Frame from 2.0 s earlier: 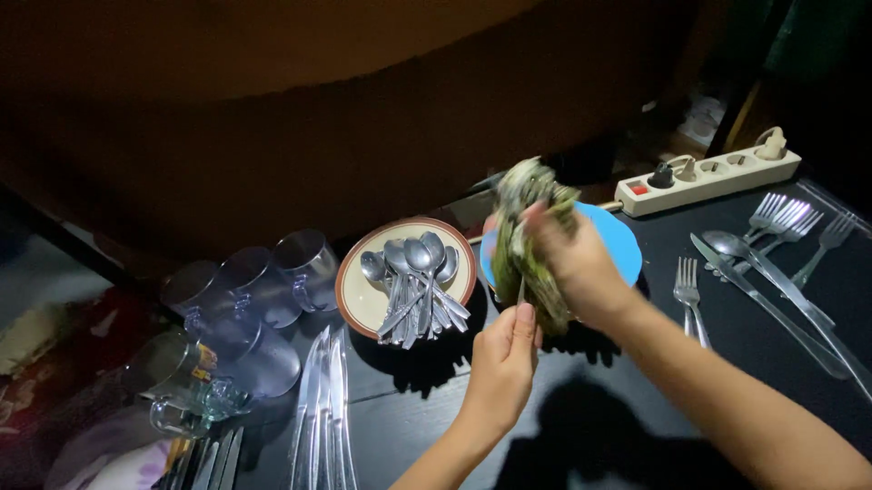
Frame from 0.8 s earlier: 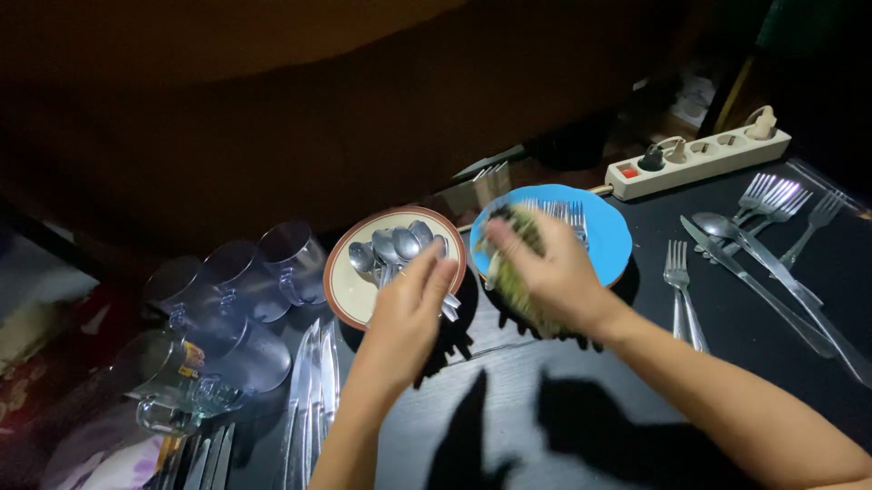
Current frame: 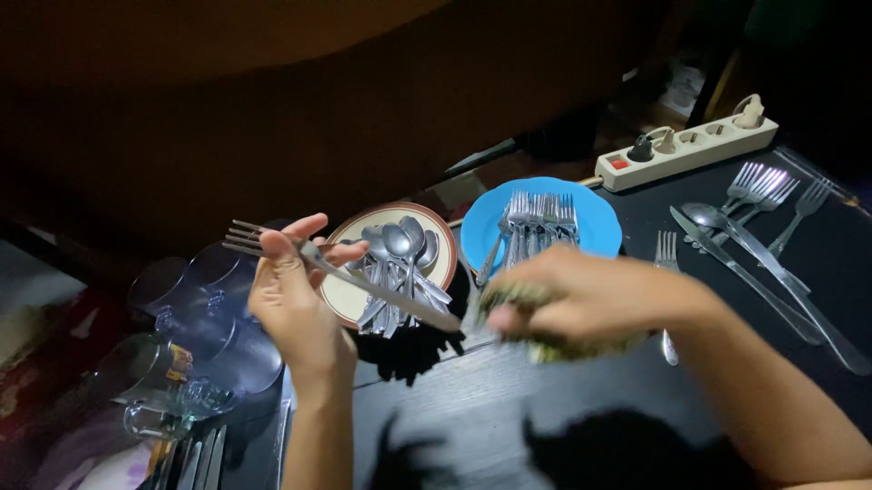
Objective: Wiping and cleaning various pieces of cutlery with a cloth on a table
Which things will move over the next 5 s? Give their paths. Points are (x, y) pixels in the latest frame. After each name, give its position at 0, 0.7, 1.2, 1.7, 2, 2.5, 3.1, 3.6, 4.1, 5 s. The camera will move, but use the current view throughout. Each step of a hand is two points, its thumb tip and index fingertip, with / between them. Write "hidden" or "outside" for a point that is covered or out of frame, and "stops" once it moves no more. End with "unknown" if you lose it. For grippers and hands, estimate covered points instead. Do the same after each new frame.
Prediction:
green patterned cloth: (545, 320) (574, 246) (616, 197) (693, 242) (702, 237) (641, 219) (521, 229) (566, 171) (521, 258) (469, 306)
silver fork: (341, 275) (531, 210) hidden hidden hidden hidden hidden hidden hidden hidden
silver fork: (666, 265) (666, 265) (666, 265) (666, 265) (641, 290) (531, 292) (507, 286) (520, 278) (508, 284) (428, 309)
left hand: (282, 237)/(337, 227) (421, 249)/(411, 210) (423, 253)/(423, 217) (434, 255)/(447, 228) (447, 259)/(467, 239) (568, 327)/(575, 317) (524, 302)/(530, 345) (525, 297)/(529, 343) (482, 279)/(487, 293) (387, 263)/(411, 239)
right hand: (480, 309)/(485, 320) (514, 233)/(542, 238) (589, 192)/(601, 184) (648, 246)/(686, 235) (668, 234)/(684, 217) (602, 226)/(598, 212) (495, 216)/(506, 222) (556, 162)/(562, 168) (472, 240)/(484, 252) (442, 291)/(431, 274)

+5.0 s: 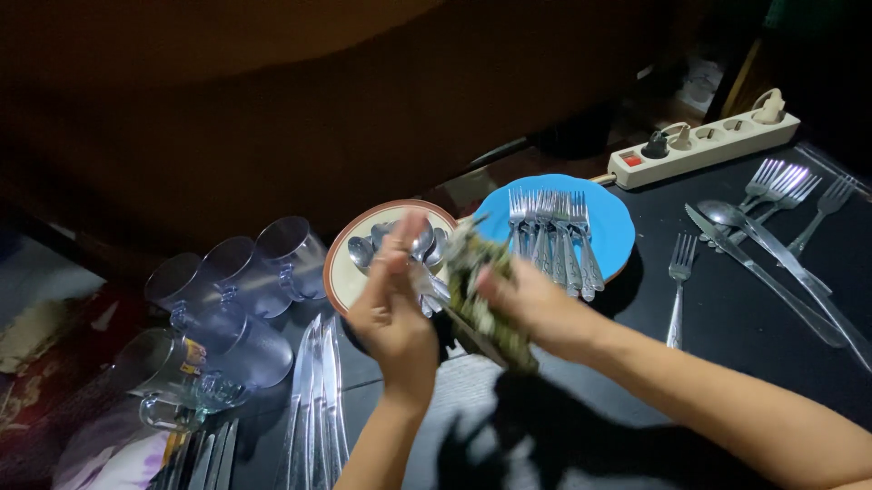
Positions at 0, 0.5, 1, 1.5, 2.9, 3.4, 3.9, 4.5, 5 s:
green patterned cloth: (482, 299) (510, 345) (542, 255) (582, 175) (588, 141) (502, 216) (531, 181) (474, 283) (468, 334)
silver fork: (443, 299) (461, 277) (458, 344) (532, 225) hidden hidden hidden hidden hidden
silver fork: (677, 294) (677, 294) (677, 294) (677, 294) (477, 270) (502, 276) (509, 273) (489, 307) (425, 300)
left hand: (401, 255)/(425, 232) (433, 248)/(473, 240) (458, 265)/(450, 238) (522, 288)/(502, 255) (492, 284)/(522, 328) (513, 280)/(511, 334) (497, 272)/(506, 332) (440, 244)/(435, 221) (405, 234)/(429, 236)
right hand: (456, 284)/(444, 268) (464, 302)/(475, 333) (495, 273)/(479, 236) (532, 162)/(537, 157) (637, 79)/(584, 78) (494, 203)/(508, 203) (547, 151)/(540, 151) (449, 289)/(445, 282) (440, 279)/(424, 294)

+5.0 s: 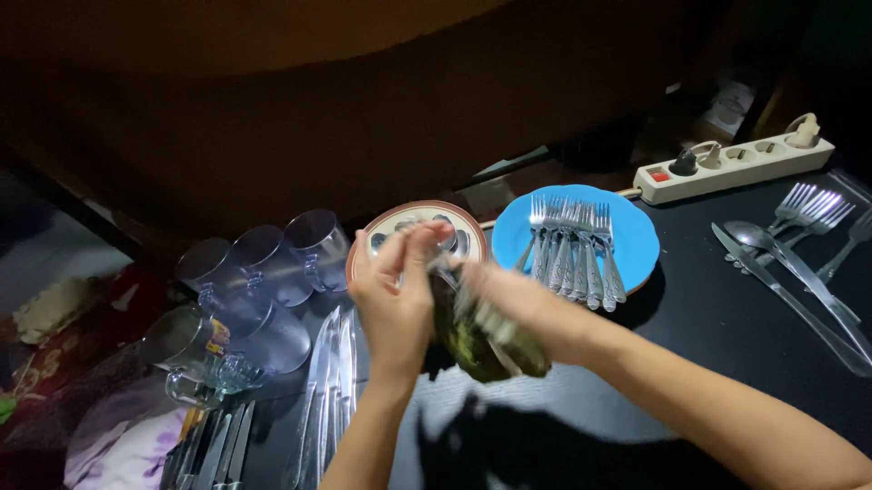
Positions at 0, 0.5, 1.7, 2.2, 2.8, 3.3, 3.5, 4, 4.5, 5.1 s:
green patterned cloth: (484, 333) (484, 334) (593, 202) (824, 241) (826, 248) (583, 283) (582, 202) (576, 215) (543, 234) (541, 274)
silver fork: (456, 289) (457, 282) (567, 236) hidden hidden hidden hidden hidden hidden hidden
silver spoon: (774, 252) (774, 252) (774, 252) (774, 252) (765, 244) (539, 268) (528, 252) (555, 288) (540, 301) (545, 237)
left hand: (430, 232)/(453, 235) (423, 231)/(449, 231) (538, 301)/(536, 278) (551, 311)/(562, 293) (563, 325)/(578, 313) (561, 318)/(566, 321) (536, 304)/(558, 322) (556, 320)/(561, 349) (548, 331)/(555, 357) (531, 309)/(525, 325)
right hand: (461, 277)/(443, 292) (456, 291)/(463, 323) (562, 187)/(577, 176) (751, 232)/(795, 213) (750, 238)/(780, 238) (550, 267)/(550, 278) (608, 158)/(574, 160) (547, 206)/(556, 196) (510, 246)/(525, 231) (514, 244)/(522, 259)

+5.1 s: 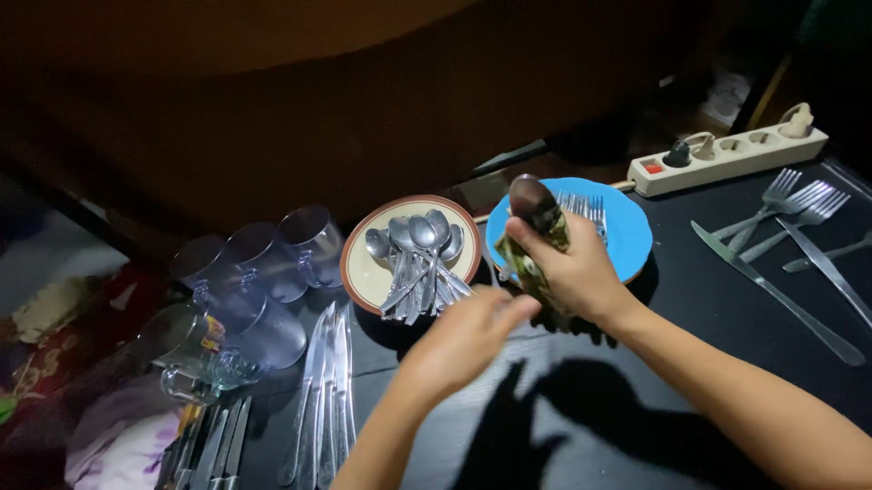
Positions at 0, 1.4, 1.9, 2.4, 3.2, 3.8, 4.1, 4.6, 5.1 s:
green patterned cloth: (534, 259) (857, 188) (838, 236) (769, 236) (586, 236) (556, 254) (601, 207) (522, 259) (487, 359)
silver spoon: (535, 218) (385, 233) (383, 257) (380, 287) stops
silver serrated table knife: (831, 274) (831, 274) (849, 252) (752, 243) (594, 228) (570, 219) (596, 234) (537, 222) (431, 268)
left hand: (524, 293)/(519, 309) (374, 217)/(377, 212) (466, 230)/(469, 220) (626, 341)/(608, 282) (581, 322)/(581, 360) (535, 291)/(541, 309) (574, 309)/(572, 310) (511, 312)/(496, 278) (422, 225)/(449, 233)
right hand: (507, 229)/(515, 244) (804, 188)/(853, 193) (785, 239)/(822, 233) unknown

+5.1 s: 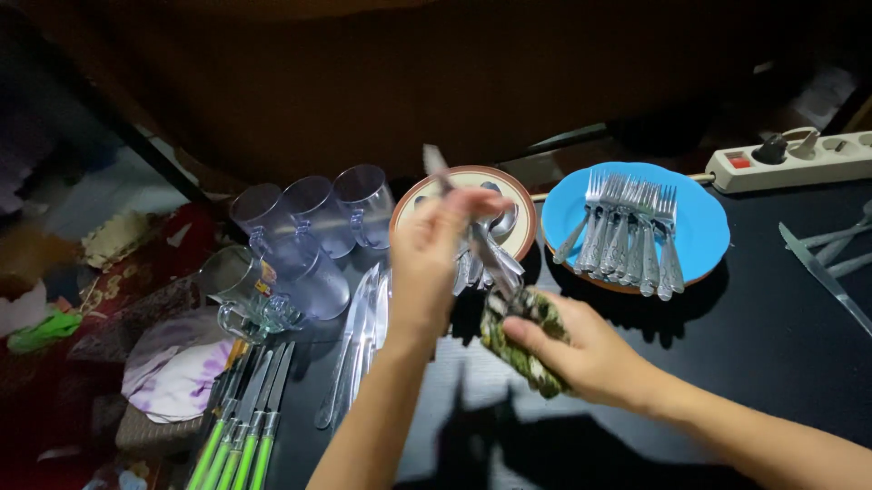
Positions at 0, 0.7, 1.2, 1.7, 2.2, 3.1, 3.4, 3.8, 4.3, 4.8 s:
green patterned cloth: (525, 340) (516, 373) (505, 375) (504, 378) (503, 384) (513, 363) (510, 367) (572, 294) outside (808, 235)
silver serrated table knife: (480, 242) (339, 313) (367, 351) (373, 354) hidden hidden hidden hidden hidden hidden
left hand: (480, 196)/(506, 207) (334, 233)/(348, 241) (368, 287)/(370, 291) (383, 295)/(371, 280) (417, 297)/(421, 323) (399, 289)/(396, 316) (416, 270)/(419, 284) (420, 262)/(411, 268) (482, 295)/(471, 321) (546, 347)/(529, 364)
right hand: (509, 311)/(522, 328) (498, 371)/(510, 375) (491, 385)/(502, 376) (489, 394)/(507, 380) (487, 402)/(506, 385) (496, 380)/(515, 362) (495, 383)/(513, 365) (555, 313)/(562, 281) (831, 230)/outside (784, 252)/(792, 248)

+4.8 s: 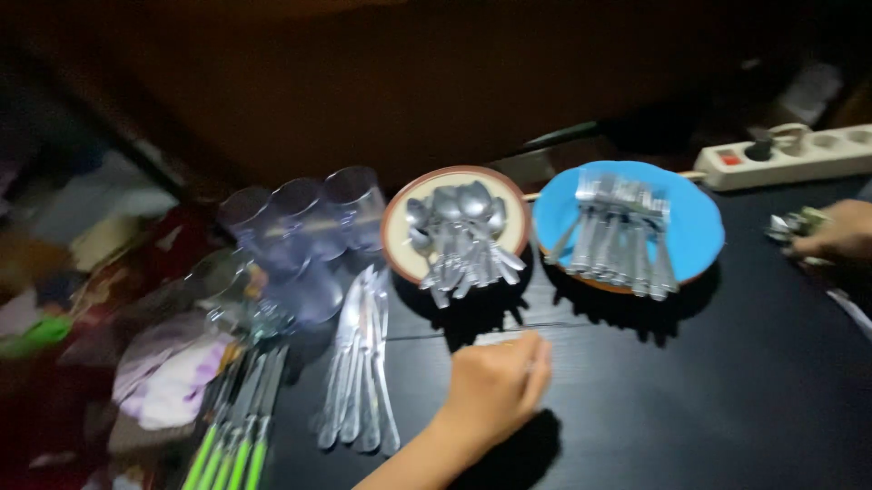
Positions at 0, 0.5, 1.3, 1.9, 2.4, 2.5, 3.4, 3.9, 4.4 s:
green patterned cloth: (804, 231) (834, 184) (503, 255) (604, 181) (564, 215) (467, 278) (459, 361) (425, 468) (398, 408)
silver serrated table knife: (834, 286) (740, 273) (515, 242) (568, 270) (495, 246) (466, 235) (389, 309) (382, 398) (367, 349)
left hand: (546, 350)/(529, 367) (590, 395)/(594, 367) (516, 314)/(515, 359) (535, 331)/(527, 376) (484, 314)/(492, 357) (474, 351)/(490, 374) (361, 271)/(413, 256) (364, 324)/(368, 343) (353, 352)/(359, 326)
right hand: (780, 249)/(788, 244) (820, 160)/(834, 156) (494, 229)/(496, 248) (653, 119)/(652, 160) (587, 182)/(553, 186) (451, 301)/(449, 255) (439, 357)/(448, 354) (392, 424)/(431, 443) (361, 380)/(371, 386)

